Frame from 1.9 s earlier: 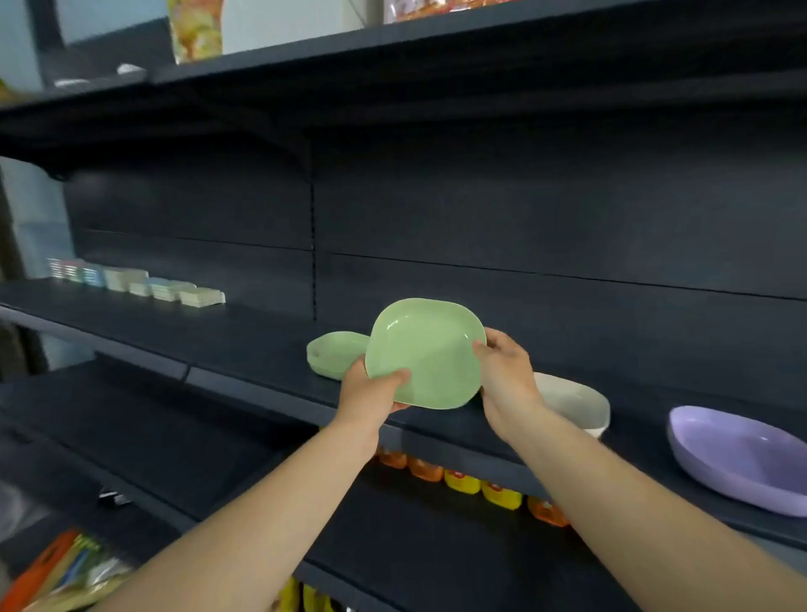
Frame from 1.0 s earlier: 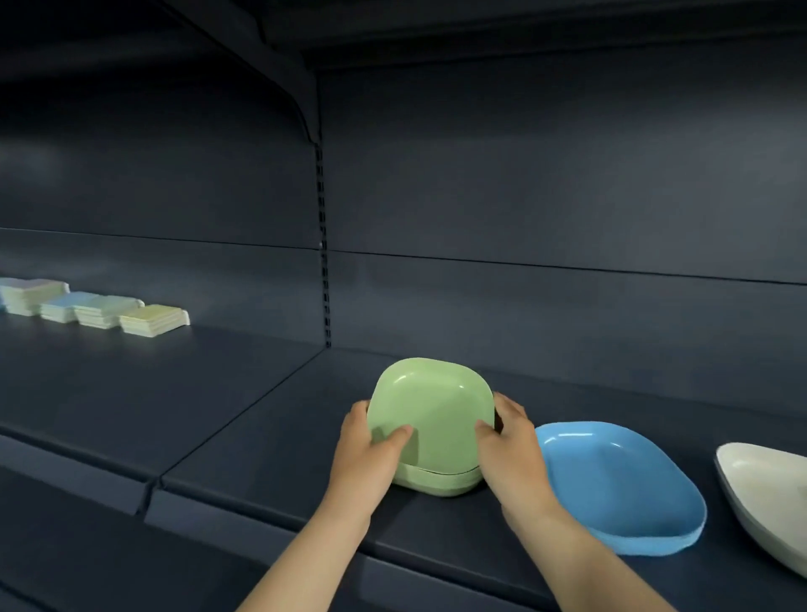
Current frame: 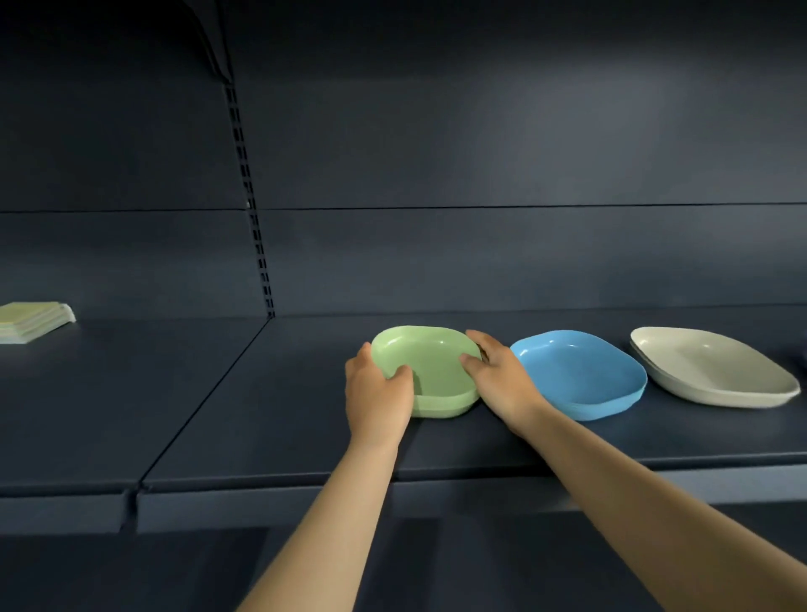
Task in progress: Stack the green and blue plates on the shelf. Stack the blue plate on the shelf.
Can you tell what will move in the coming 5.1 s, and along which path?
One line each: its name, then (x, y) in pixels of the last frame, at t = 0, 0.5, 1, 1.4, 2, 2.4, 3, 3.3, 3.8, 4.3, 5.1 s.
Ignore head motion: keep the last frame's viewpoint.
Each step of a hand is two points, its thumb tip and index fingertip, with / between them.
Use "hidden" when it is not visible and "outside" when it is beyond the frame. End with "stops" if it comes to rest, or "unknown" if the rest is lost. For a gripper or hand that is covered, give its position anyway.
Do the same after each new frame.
green plate: (426, 363) (406, 356) (406, 356) (406, 356) (406, 356) (406, 356) (406, 356) (406, 356) (406, 356) (406, 356) hidden
left hand: (399, 362)/(366, 334) (512, 340)/(481, 297) outside outside outside outside outside outside outside outside outside
right hand: (462, 353)/(464, 330) (605, 369)/(588, 322) outside outside outside outside outside outside outside outside outside

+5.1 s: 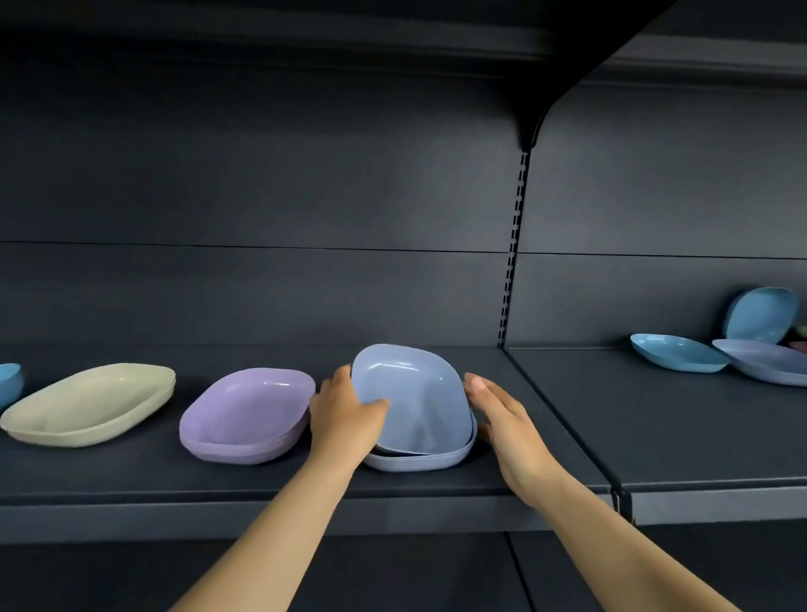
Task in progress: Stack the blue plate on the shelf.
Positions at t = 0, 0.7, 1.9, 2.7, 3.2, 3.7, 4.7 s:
periwinkle blue plate: (411, 399) (411, 418) hidden hidden hidden (424, 408) hidden
bright blue plate: (678, 352) (678, 352) (672, 354) (658, 329) (652, 307) (514, 264) (285, 332)
periwinkle blue plate: (764, 361) (764, 361) (745, 366) (726, 366) (729, 362) (583, 321) (413, 406)
left hand: (379, 398)/(361, 370) (378, 391)/(343, 369) (674, 348)/(651, 355) (659, 336)/(656, 337) (662, 321)/(654, 321) (518, 285)/(503, 284) (269, 354)/(255, 360)
right hand: (469, 379)/(455, 374) (473, 389)/(476, 378) (786, 372)/(798, 355) (777, 369)/(777, 355) (777, 362)/(772, 355) (633, 339)/(624, 338) (451, 416)/(467, 415)

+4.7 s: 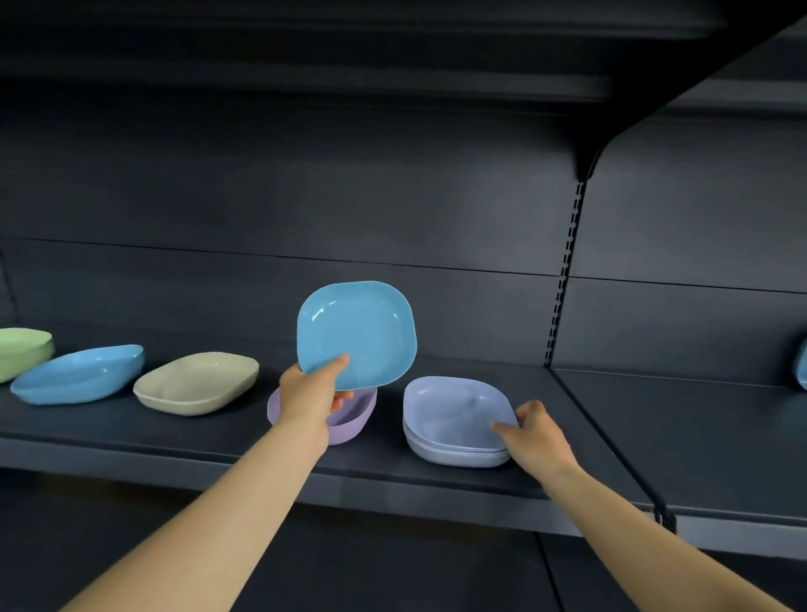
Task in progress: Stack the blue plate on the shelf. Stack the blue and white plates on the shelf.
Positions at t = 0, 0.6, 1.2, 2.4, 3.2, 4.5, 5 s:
bright blue plate: (357, 334) (324, 334) (45, 340) (94, 368) stops
left hand: (346, 352)/(333, 356) (316, 349)/(310, 342) (39, 331)/(40, 314) (43, 339)/(44, 315) (449, 419)/(456, 367) outside outside
right hand: (498, 423)/(513, 424) (362, 321)/(372, 294) (78, 326)/(112, 311) (84, 347)/(122, 326) (516, 464)/(537, 391) outside outside

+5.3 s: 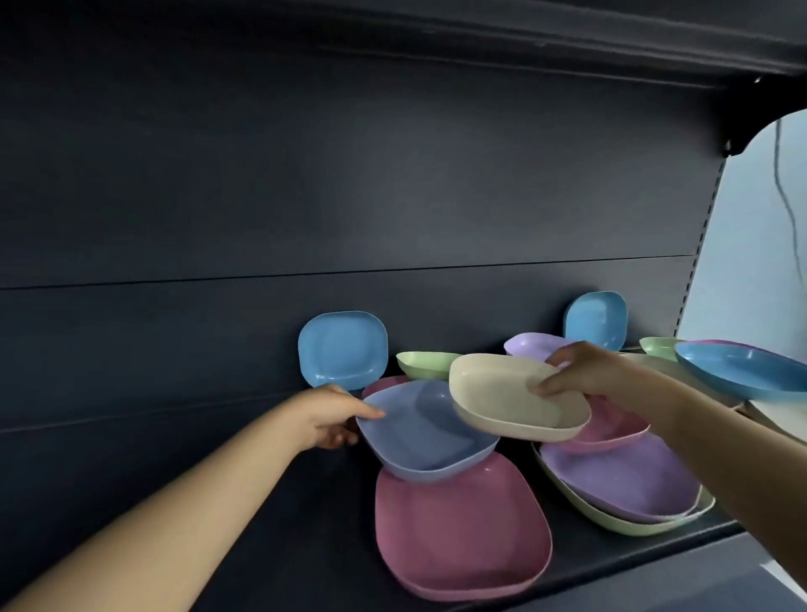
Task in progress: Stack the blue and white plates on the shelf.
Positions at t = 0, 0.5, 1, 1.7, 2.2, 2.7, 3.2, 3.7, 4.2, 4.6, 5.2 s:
periwinkle blue plate: (424, 430) (385, 405) (58, 429) hidden outside outside outside outside outside stops
cream white plate: (517, 396) (495, 381) (302, 373) outside outside outside outside outside outside outside outside
left hand: (383, 419)/(365, 415) (356, 422)/(351, 409) (38, 458)/(26, 452) unknown
right hand: (536, 392)/(545, 388) (512, 368)/(505, 367) (314, 343)/(308, 343) outside outside outside outside outside outside unknown

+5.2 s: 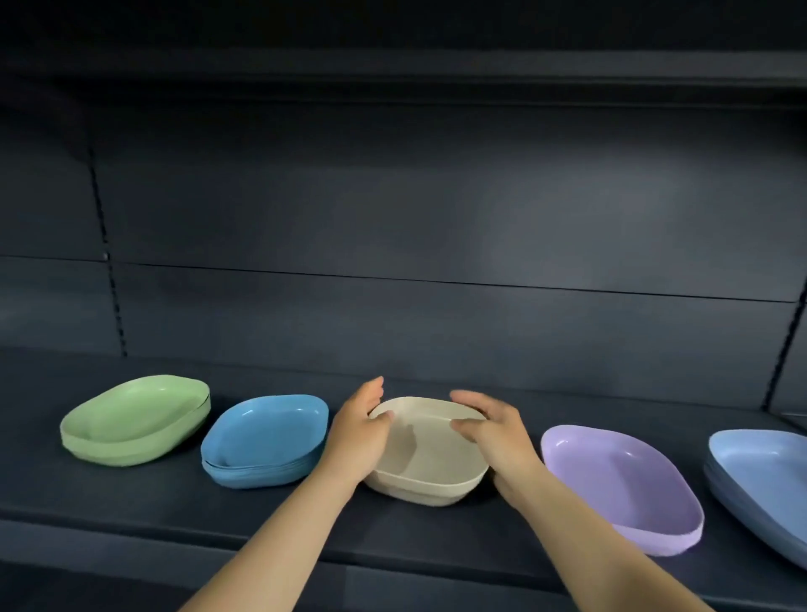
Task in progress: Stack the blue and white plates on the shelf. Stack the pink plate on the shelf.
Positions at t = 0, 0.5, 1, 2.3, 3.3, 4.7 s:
left hand: (385, 413)/(384, 374) (383, 425)/(373, 396) (398, 410)/(379, 382) outside outside outside

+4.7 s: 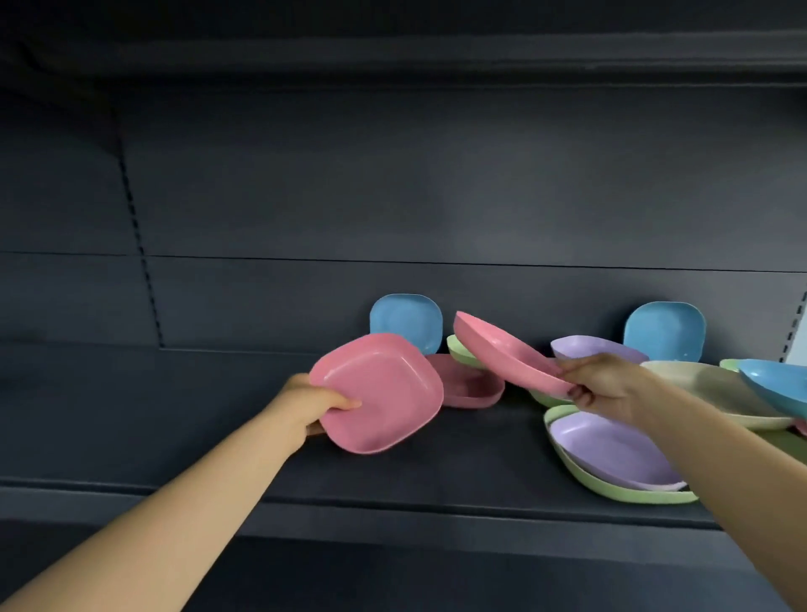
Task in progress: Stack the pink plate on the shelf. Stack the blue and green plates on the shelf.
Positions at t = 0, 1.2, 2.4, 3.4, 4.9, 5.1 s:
pink plate: (376, 392) outside outside outside hidden hidden
pink plate: (513, 356) outside outside outside hidden hidden
green plate: (463, 352) (463, 352) (463, 352) (463, 352) (486, 353) (476, 342)
left hand: (361, 409)/(347, 386) outside outside outside/(9, 345) (393, 333)/(380, 340) (383, 324)/(379, 327)
right hand: (559, 380)/(546, 376) outside outside/(48, 382) (49, 390)/(108, 365) (481, 359)/(492, 357) (472, 344)/(481, 344)

